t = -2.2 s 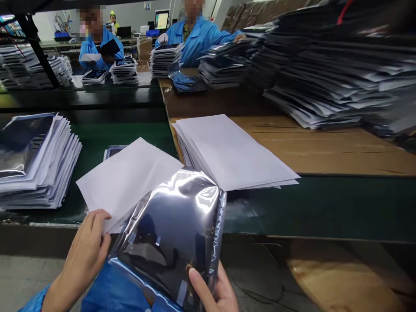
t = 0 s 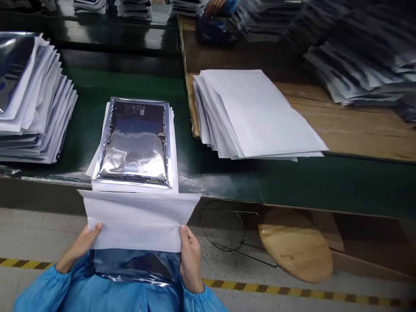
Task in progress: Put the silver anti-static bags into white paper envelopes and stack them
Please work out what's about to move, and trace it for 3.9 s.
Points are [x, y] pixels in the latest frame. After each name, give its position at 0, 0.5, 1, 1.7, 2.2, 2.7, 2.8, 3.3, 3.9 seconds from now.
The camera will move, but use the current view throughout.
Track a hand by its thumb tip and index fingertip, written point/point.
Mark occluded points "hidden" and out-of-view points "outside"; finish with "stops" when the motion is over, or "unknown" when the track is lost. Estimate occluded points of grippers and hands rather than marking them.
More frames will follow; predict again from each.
white paper envelope: [138, 222] [138, 247] [144, 241] [161, 249] [403, 176] [259, 106] stops
left hand: [104, 219]/[106, 218] [105, 248]/[110, 249] [112, 266]/[112, 241] [129, 274]/[135, 256] unknown
right hand: [182, 226]/[172, 224] [180, 263]/[173, 263] [179, 277]/[182, 249] [197, 265]/[190, 255] outside/[403, 196] [312, 159]/[319, 151] [242, 173]/[246, 163] [156, 148]/[163, 157] [154, 136]/[162, 129]

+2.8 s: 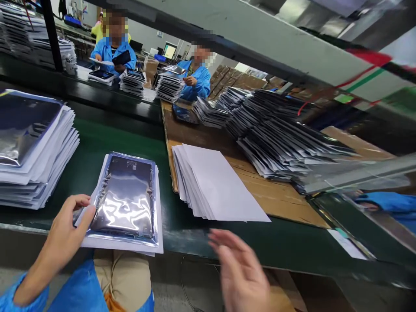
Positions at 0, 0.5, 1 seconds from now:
left hand: [94, 212]/[89, 210] [109, 207]/[100, 205] [99, 201]/[96, 191]
right hand: [218, 240]/[220, 229] [150, 205]/[155, 212] [152, 198]/[156, 188]

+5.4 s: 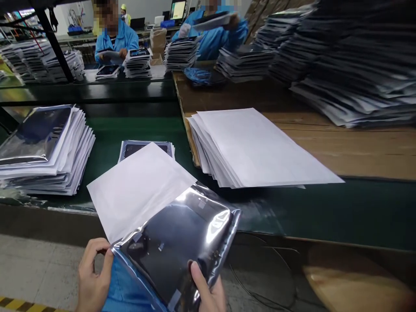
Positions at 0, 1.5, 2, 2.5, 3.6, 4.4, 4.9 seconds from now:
silver anti-static bag: [177, 243] [193, 244] [192, 238] [148, 271] hidden hidden hidden
white paper envelope: [140, 188] [146, 191] [149, 194] [131, 211] [157, 292] [158, 277] [211, 309]
left hand: [111, 246]/[114, 248] [114, 254]/[116, 256] [121, 262]/[123, 265] [95, 237]/[99, 235] [121, 281]/[126, 288] [125, 298]/[128, 274] [161, 296]/outside
right hand: [194, 259]/[194, 252] [192, 261]/[202, 252] [186, 259]/[196, 249] [215, 296]/[207, 278] outside [209, 302]/[199, 282] unknown

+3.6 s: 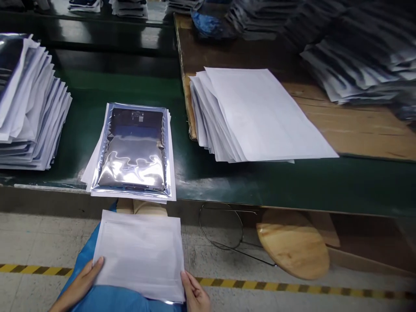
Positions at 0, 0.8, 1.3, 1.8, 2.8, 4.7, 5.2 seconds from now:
white paper envelope: [140, 256] [141, 245] [189, 269] [405, 169] [277, 107] stops
silver anti-static bag: [133, 152] [133, 152] [133, 152] [133, 152] [124, 149] hidden hidden
white paper envelope: hidden hidden hidden hidden hidden [110, 146] [98, 151]
left hand: [105, 254]/[111, 257] [109, 269]/[112, 246] [145, 267]/[140, 283] [136, 231]/[140, 228] [96, 157]/[94, 165] [108, 156]/[110, 153] [86, 200]/[100, 178]
right hand: [182, 272]/[177, 268] [186, 261]/[178, 244] unknown

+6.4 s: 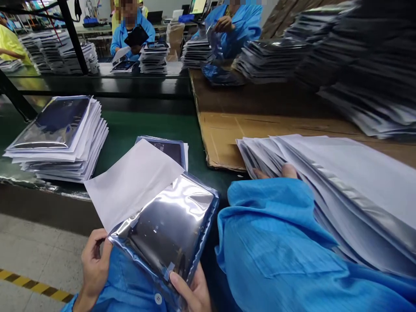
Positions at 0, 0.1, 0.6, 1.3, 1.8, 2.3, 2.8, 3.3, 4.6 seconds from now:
silver anti-static bag: [168, 230] [168, 233] [179, 233] [179, 227] [178, 221] [179, 216] [182, 219] stops
white paper envelope: [133, 180] [134, 180] [145, 168] [143, 164] [143, 168] [145, 168] [144, 170] [144, 164] [147, 172]
left hand: [108, 237]/[112, 238] [111, 241]/[114, 240] [126, 205]/[127, 197] [127, 199]/[133, 191] [119, 210]/[118, 216] [122, 218]/[125, 219] [127, 229]/[129, 231] [132, 196]/[133, 193] [123, 225]/[128, 225]
right hand: [171, 271]/[178, 247] [170, 272]/[180, 248] [183, 270]/[190, 247] [181, 267]/[187, 247] [178, 260]/[186, 241] [174, 252]/[185, 231] [167, 255]/[180, 235] [179, 259]/[187, 238] [170, 259]/[183, 240]

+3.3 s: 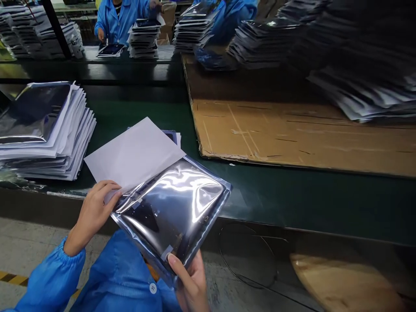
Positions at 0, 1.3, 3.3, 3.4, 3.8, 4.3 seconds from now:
silver anti-static bag: [174, 215] [175, 213] [147, 295] [146, 296] [149, 291] [149, 299]
white paper envelope: [133, 158] [137, 167] [146, 243] [150, 246] [154, 244] [151, 249]
left hand: [122, 192]/[123, 189] [114, 223]/[118, 224] [112, 240]/[116, 247] unknown
right hand: [172, 254]/[180, 231] [163, 254]/[176, 234] [193, 284]/[186, 274] [187, 289]/[182, 274] [186, 293]/[185, 278] [186, 296]/[185, 288]

